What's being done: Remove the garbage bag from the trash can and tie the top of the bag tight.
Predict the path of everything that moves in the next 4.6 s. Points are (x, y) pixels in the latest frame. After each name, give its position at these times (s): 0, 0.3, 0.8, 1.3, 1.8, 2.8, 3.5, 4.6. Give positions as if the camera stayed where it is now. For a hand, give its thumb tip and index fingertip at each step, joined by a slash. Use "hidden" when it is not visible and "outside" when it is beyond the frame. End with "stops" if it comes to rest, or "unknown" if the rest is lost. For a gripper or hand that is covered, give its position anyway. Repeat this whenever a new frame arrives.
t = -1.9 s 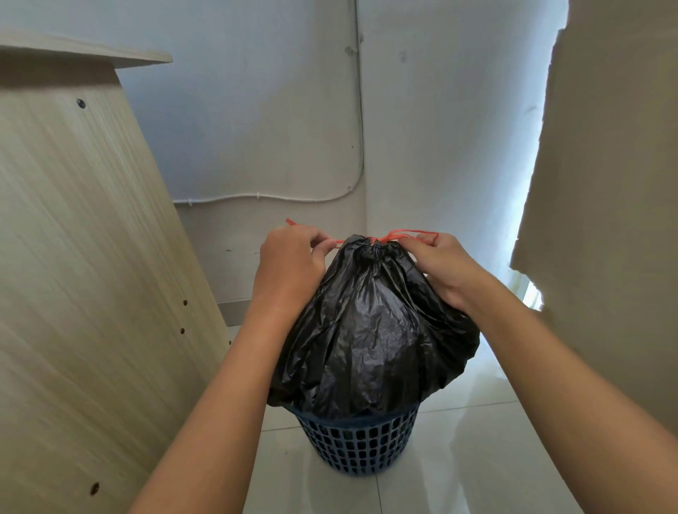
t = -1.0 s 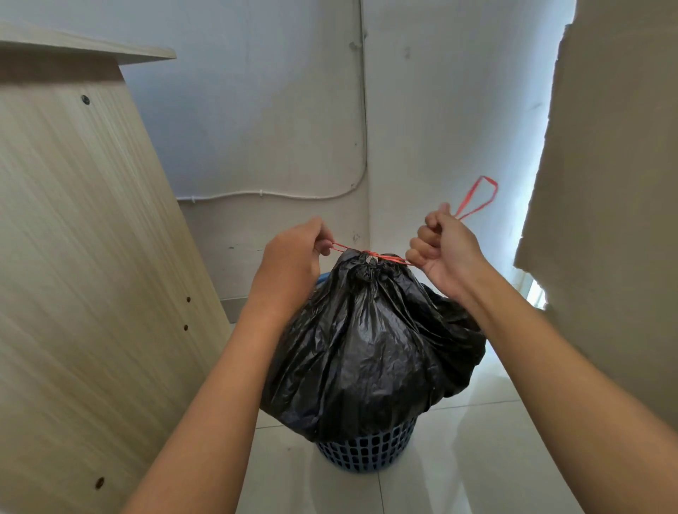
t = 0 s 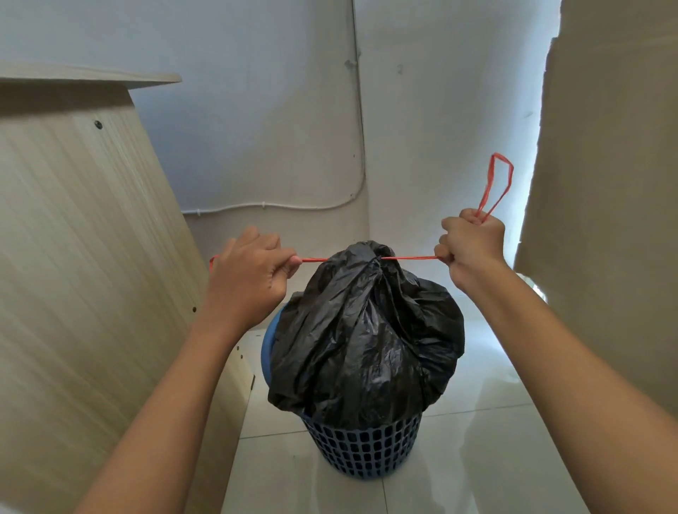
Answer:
black garbage bag with red drawstring: (364, 339) (363, 341) (360, 347) (367, 362) (361, 350) (361, 293) (374, 312) (352, 309)
left hand: (293, 255)/(284, 274) (291, 262)/(281, 286) (298, 237)/(306, 248) (347, 242)/(324, 250) (337, 271)/(334, 273) (340, 198)/(346, 203) (417, 216)/(368, 228) (354, 244)/(318, 247)
right hand: (445, 238)/(465, 223) (454, 240)/(462, 232) (423, 238)/(419, 253) (421, 218)/(407, 217) (389, 227)/(395, 271) (373, 178)/(365, 204) (318, 185)/(347, 201) (360, 247)/(363, 270)

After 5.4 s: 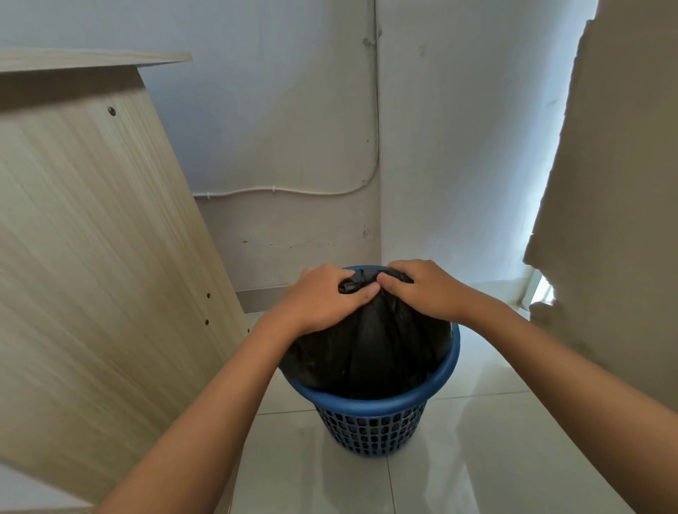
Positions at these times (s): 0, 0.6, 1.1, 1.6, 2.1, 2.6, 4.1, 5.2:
black garbage bag with red drawstring: (369, 334) (358, 350) (360, 341) (364, 343) (376, 346) (366, 321) (368, 462) (407, 367)
blue plastic mesh trash can: (371, 407) (371, 407) (371, 407) (371, 407) (371, 407) (371, 407) (371, 407) (393, 483)
left hand: (379, 283)/(362, 299) (348, 291)/(340, 304) (356, 335)/(340, 308) (350, 334)/(344, 357) (369, 354)/(359, 340) (348, 312)/(340, 335) (359, 445)/(341, 438) (370, 352)/(368, 337)
right hand: (376, 275)/(379, 290) (357, 308)/(364, 291) (360, 333)/(369, 318) (368, 326)/(395, 347) (380, 314)/(403, 353) (382, 311)/(397, 327) (392, 475)/(407, 468) (477, 417)/(468, 417)

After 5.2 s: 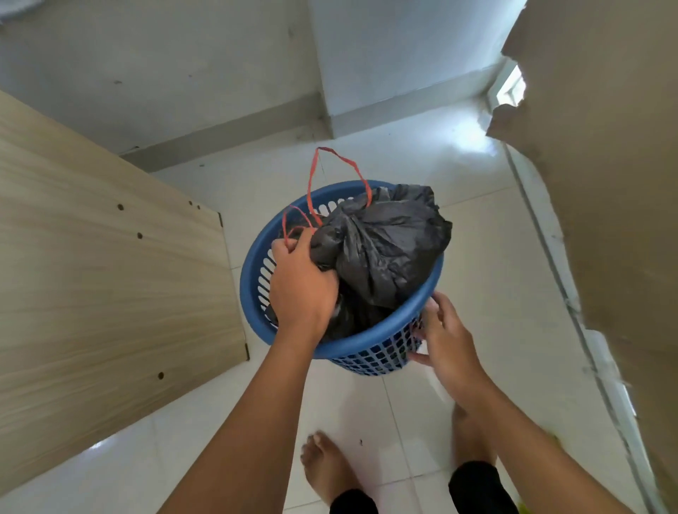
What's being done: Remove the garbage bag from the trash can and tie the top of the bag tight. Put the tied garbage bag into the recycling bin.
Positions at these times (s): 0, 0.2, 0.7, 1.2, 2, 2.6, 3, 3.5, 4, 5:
black garbage bag with red drawstring: (366, 260) (358, 245) (366, 228) (341, 173) (318, 156) hidden hidden hidden hidden hidden
blue plastic mesh trash can: (360, 337) (351, 324) (348, 315) (352, 319) (322, 315) (322, 315) (322, 315) (322, 315) (322, 315) hidden
left hand: (328, 254)/(324, 233) (318, 239)/(323, 215) (319, 234)/(334, 222) (263, 167)/(279, 146) (214, 165)/(235, 107) unknown
right hand: (425, 296)/(418, 286) (398, 288)/(409, 267) (393, 274)/(403, 262) (410, 279)/(419, 267) (394, 299)/(428, 294) unknown

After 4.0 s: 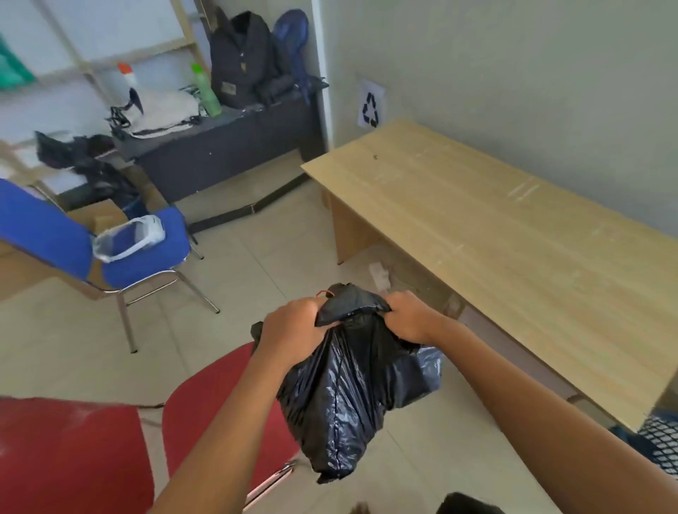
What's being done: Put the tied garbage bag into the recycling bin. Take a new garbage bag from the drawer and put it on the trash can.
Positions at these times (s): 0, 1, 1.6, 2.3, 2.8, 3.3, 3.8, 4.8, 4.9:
black garbage bag with red drawstring: (347, 371) (272, 175) (282, 127) (342, 140) (349, 168) (353, 182) stops
left hand: (339, 317)/(330, 314) (256, 152)/(265, 144) (276, 111)/(290, 106) (334, 133)/(347, 132) (341, 166)/(351, 161) (344, 190)/(351, 190) (333, 163)/(343, 159) (295, 174)/(315, 170) (306, 175)/(328, 170)
right hand: (389, 313)/(388, 324) (296, 157)/(285, 158) (303, 125)/(298, 122) (345, 146)/(345, 143) (349, 173)/(359, 176) (350, 186)/(356, 184) (333, 163)/(343, 164) (291, 184)/(308, 188) (302, 187)/(320, 191)

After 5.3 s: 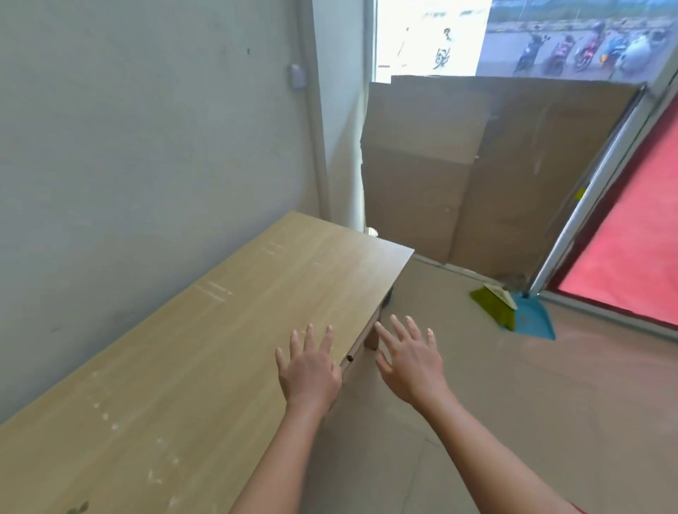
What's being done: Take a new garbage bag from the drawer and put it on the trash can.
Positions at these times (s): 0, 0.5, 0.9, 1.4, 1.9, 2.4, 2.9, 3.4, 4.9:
white desk drawer: (364, 327) (364, 327) (364, 327) (364, 327) (364, 327) (364, 327) (364, 327) (341, 297) (364, 317)
left hand: (336, 357)/(327, 320) (393, 275)/(384, 252) (391, 256)/(376, 244) (393, 273)/(375, 265) (431, 284)/(412, 280) (409, 303)/(395, 302) (380, 293)/(371, 296) (376, 300)/(372, 300) (409, 313)/(393, 323)
right hand: (377, 348)/(378, 319) (418, 259)/(414, 244) (412, 238)/(399, 230) (402, 249)/(387, 248) (439, 268)/(423, 269) (414, 299)/(400, 294) (391, 301)/(381, 293) (396, 291)/(388, 288) (402, 280)/(407, 281)

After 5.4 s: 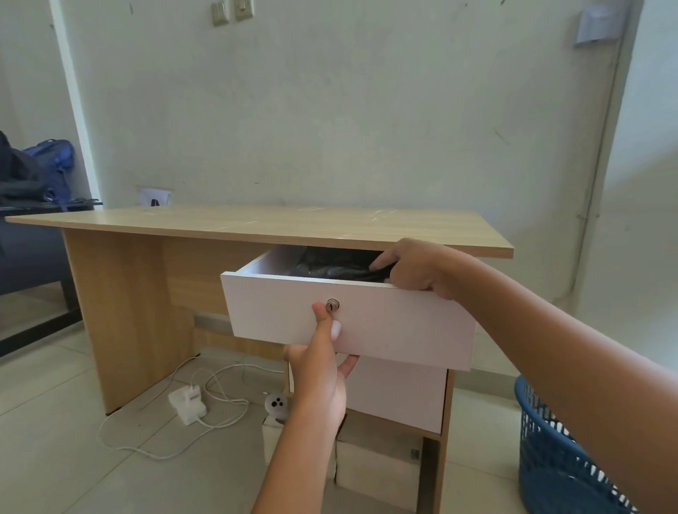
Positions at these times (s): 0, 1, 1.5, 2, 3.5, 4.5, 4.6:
white desk drawer: (347, 318) (345, 317) (349, 301) (332, 291) (368, 268) stops
folded black garbage bag: (341, 265) (330, 216) (382, 163) (399, 251) (408, 436) (581, 410) (579, 403)
left hand: (324, 301)/(322, 325) (336, 315)/(328, 323) (344, 296)/(338, 311) (344, 289)/(323, 310) (389, 405)/(378, 382) (562, 389)/(555, 373) (565, 380)/(557, 367)
right hand: (397, 277)/(370, 270) (396, 198)/(401, 192) (447, 153)/(497, 151) (442, 218)/(480, 213) (419, 392)/(436, 382) (612, 376)/(608, 379) (627, 379)/(620, 374)

